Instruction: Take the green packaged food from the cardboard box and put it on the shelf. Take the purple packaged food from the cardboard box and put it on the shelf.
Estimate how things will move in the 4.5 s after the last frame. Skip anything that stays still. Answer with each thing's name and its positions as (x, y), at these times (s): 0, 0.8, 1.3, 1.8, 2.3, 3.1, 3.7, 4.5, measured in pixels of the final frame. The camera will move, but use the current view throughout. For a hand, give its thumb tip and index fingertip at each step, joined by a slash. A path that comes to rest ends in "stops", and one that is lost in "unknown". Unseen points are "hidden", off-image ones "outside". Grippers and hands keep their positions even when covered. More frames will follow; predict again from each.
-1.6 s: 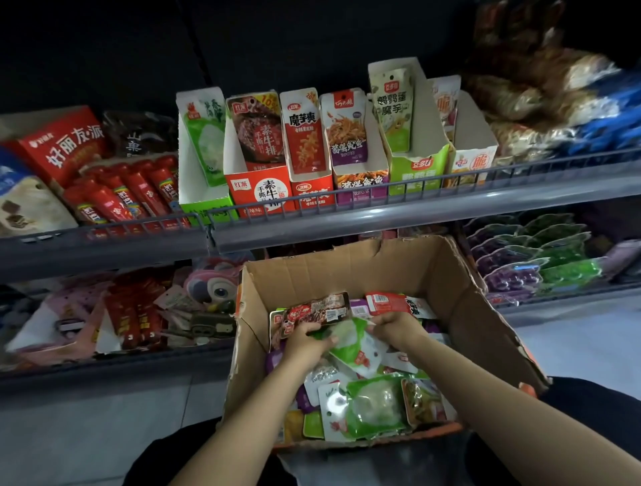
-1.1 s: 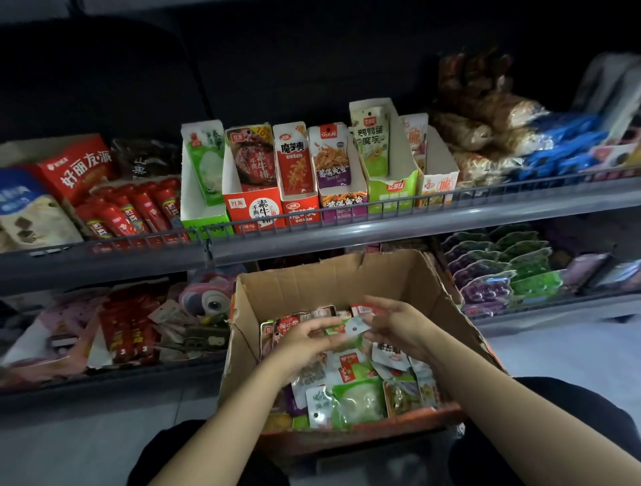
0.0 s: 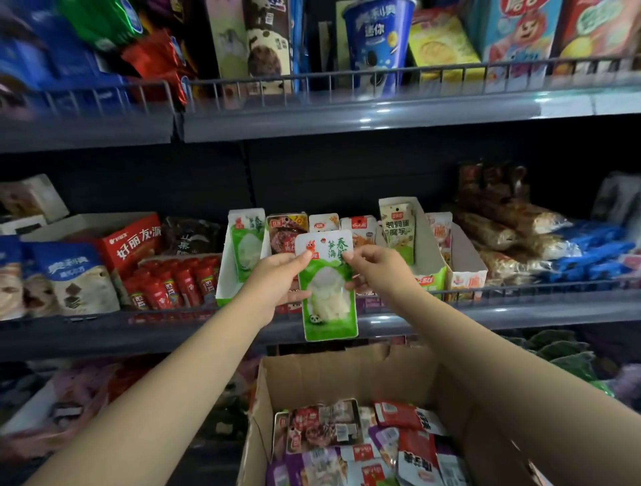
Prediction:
green and white bamboo shoot pouch: (327, 286) (232, 220) (245, 234) (248, 247) stops
purple and white squid snack pouch: (319, 469) (319, 469) (319, 469) (319, 469) (319, 469) (319, 469) (319, 469) (339, 477)
left hand: (310, 251)/(306, 256) (214, 201)/(211, 203) (231, 215)/(227, 214) (238, 227)/(233, 224) (243, 230)/(240, 225) (342, 410)/(344, 408) (323, 464)/(317, 474) (333, 438)/(315, 419)
right hand: (343, 252)/(343, 267) (243, 200)/(244, 207) (255, 213)/(257, 215) (258, 225)/(263, 222) (268, 226)/(270, 226) (355, 417)/(355, 415) (356, 475)/(359, 464) (355, 463)/(354, 447)

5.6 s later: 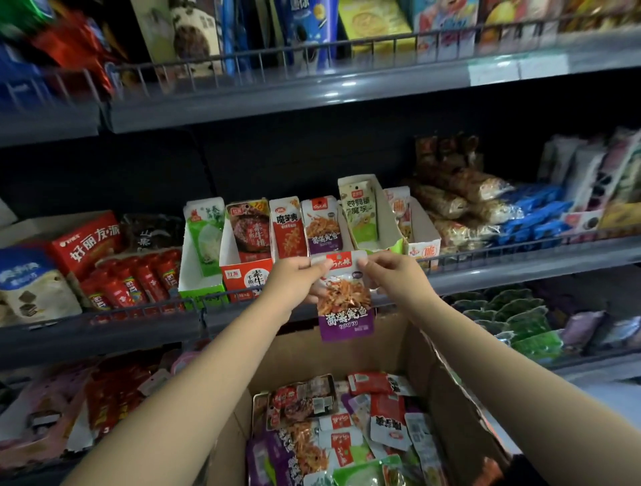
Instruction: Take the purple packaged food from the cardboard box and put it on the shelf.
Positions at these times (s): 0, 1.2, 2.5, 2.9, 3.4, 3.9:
purple and white squid snack pouch: (344, 297) (322, 223) stops
green and white bamboo shoot pouch: (359, 475) (359, 475) (359, 475) (359, 475) (359, 475) (328, 441)
left hand: (329, 259)/(328, 268) (309, 199)/(307, 199) (312, 282)/(316, 283) (332, 397)/(334, 399) (327, 473)/(327, 470) (324, 400)/(315, 407)
right hand: (358, 258)/(358, 270) (335, 196)/(333, 196) (336, 287)/(335, 282) (339, 404)/(335, 400) (347, 468)/(345, 465) (340, 420)/(340, 422)

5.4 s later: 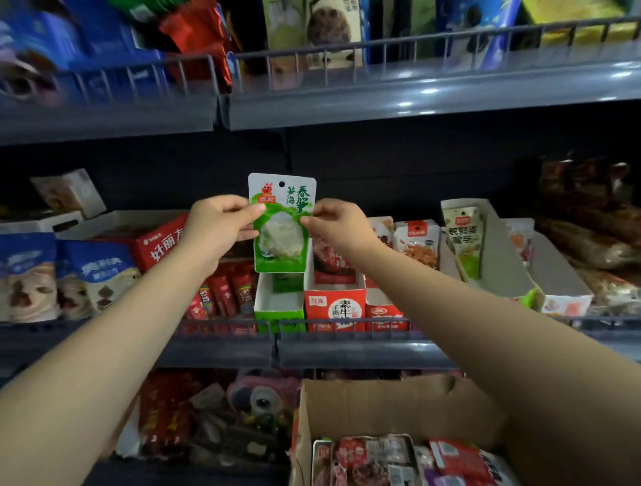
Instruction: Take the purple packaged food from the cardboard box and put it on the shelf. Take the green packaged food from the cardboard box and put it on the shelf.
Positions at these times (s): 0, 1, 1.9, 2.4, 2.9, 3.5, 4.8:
green and white bamboo shoot pouch: (281, 223) (288, 254) (285, 250) stops
purple and white squid snack pouch: outside outside outside outside outside outside (445, 253)
left hand: (262, 204)/(259, 207) (272, 230)/(267, 231) (310, 271)/(317, 265) (403, 468)/(404, 462) outside outside (430, 224)/(429, 232)
right hand: (300, 217)/(303, 217) (302, 234)/(306, 235) (352, 280)/(360, 275) outside/(440, 484) outside outside (496, 312)/(481, 285)

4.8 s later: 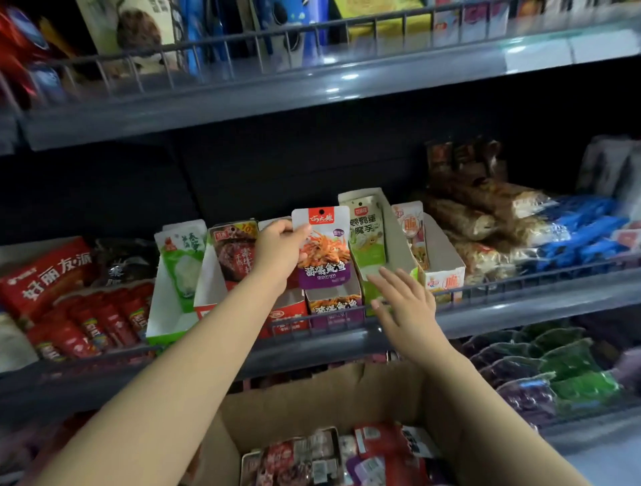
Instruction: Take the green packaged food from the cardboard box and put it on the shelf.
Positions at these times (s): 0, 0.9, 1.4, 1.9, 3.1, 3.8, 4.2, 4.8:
cream and lime quail egg konjac pouch: hidden hidden hidden hidden outside outside (312, 402) (330, 346)
left hand: (307, 221)/(307, 229) (308, 229)/(307, 223) (307, 236)/(301, 224) (330, 387)/(333, 379) outside outside (286, 411)/(285, 399) (305, 332)/(302, 324)
right hand: (373, 298)/(367, 273) (360, 315)/(354, 295) (357, 312)/(352, 280) (360, 410)/(356, 377) outside outside (336, 412)/(330, 411) (357, 346)/(355, 340)

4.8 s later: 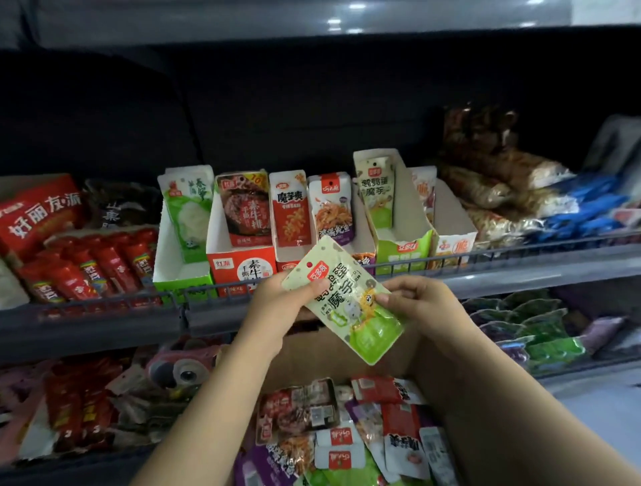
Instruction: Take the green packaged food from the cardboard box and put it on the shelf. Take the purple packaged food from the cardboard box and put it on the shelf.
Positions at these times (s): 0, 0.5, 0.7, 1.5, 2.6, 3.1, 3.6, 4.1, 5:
cream and lime quail egg konjac pouch: (345, 300) (393, 178) (394, 174) (381, 201) (378, 200) (380, 192) stops
purple and white squid snack pouch: (301, 454) (301, 454) (301, 454) (301, 454) (301, 454) (301, 454) (301, 454) (301, 454) (335, 412)
left hand: (326, 283)/(323, 276) (388, 151)/(378, 151) (393, 146)/(377, 145) (377, 173)/(375, 166) (369, 163)/(368, 163) (376, 226)/(383, 221) (344, 398)/(350, 391) (335, 449)/(321, 434) (325, 411)/(327, 404)
right hand: (375, 299)/(374, 293) (420, 256)/(420, 223) (416, 256)/(407, 235) (411, 259)/(410, 245) (413, 260)/(409, 240) (413, 289)/(407, 270) (382, 422)/(372, 406) (368, 453)/(358, 434) (354, 400)/(354, 406)

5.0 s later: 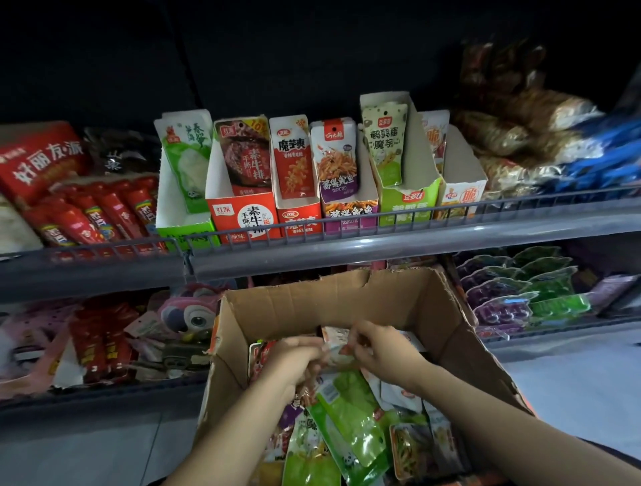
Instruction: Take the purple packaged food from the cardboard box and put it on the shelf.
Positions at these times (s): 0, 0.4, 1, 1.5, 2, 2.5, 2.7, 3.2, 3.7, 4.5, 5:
purple and white squid snack pouch: (334, 353) (352, 330) (318, 256) (339, 163) (344, 135) (336, 159) stops
left hand: (324, 352)/(326, 346) (334, 314)/(337, 319) (291, 239)/(296, 250) (302, 193)/(304, 175) (322, 204)/(331, 194) (322, 207)/(327, 210) (321, 206)/(326, 211) (321, 212)/(329, 207) (320, 249)/(330, 248) (321, 378)/(324, 377) (344, 430)/(345, 394)
right hand: (352, 343)/(351, 347) (358, 283)/(354, 287) (331, 232)/(342, 239) (353, 133)/(362, 122) (354, 108)/(360, 93) (346, 138)/(342, 121) (350, 141)/(344, 118) (349, 142)/(345, 108) (345, 219)/(346, 192) (348, 392)/(344, 368) (362, 434)/(341, 380)

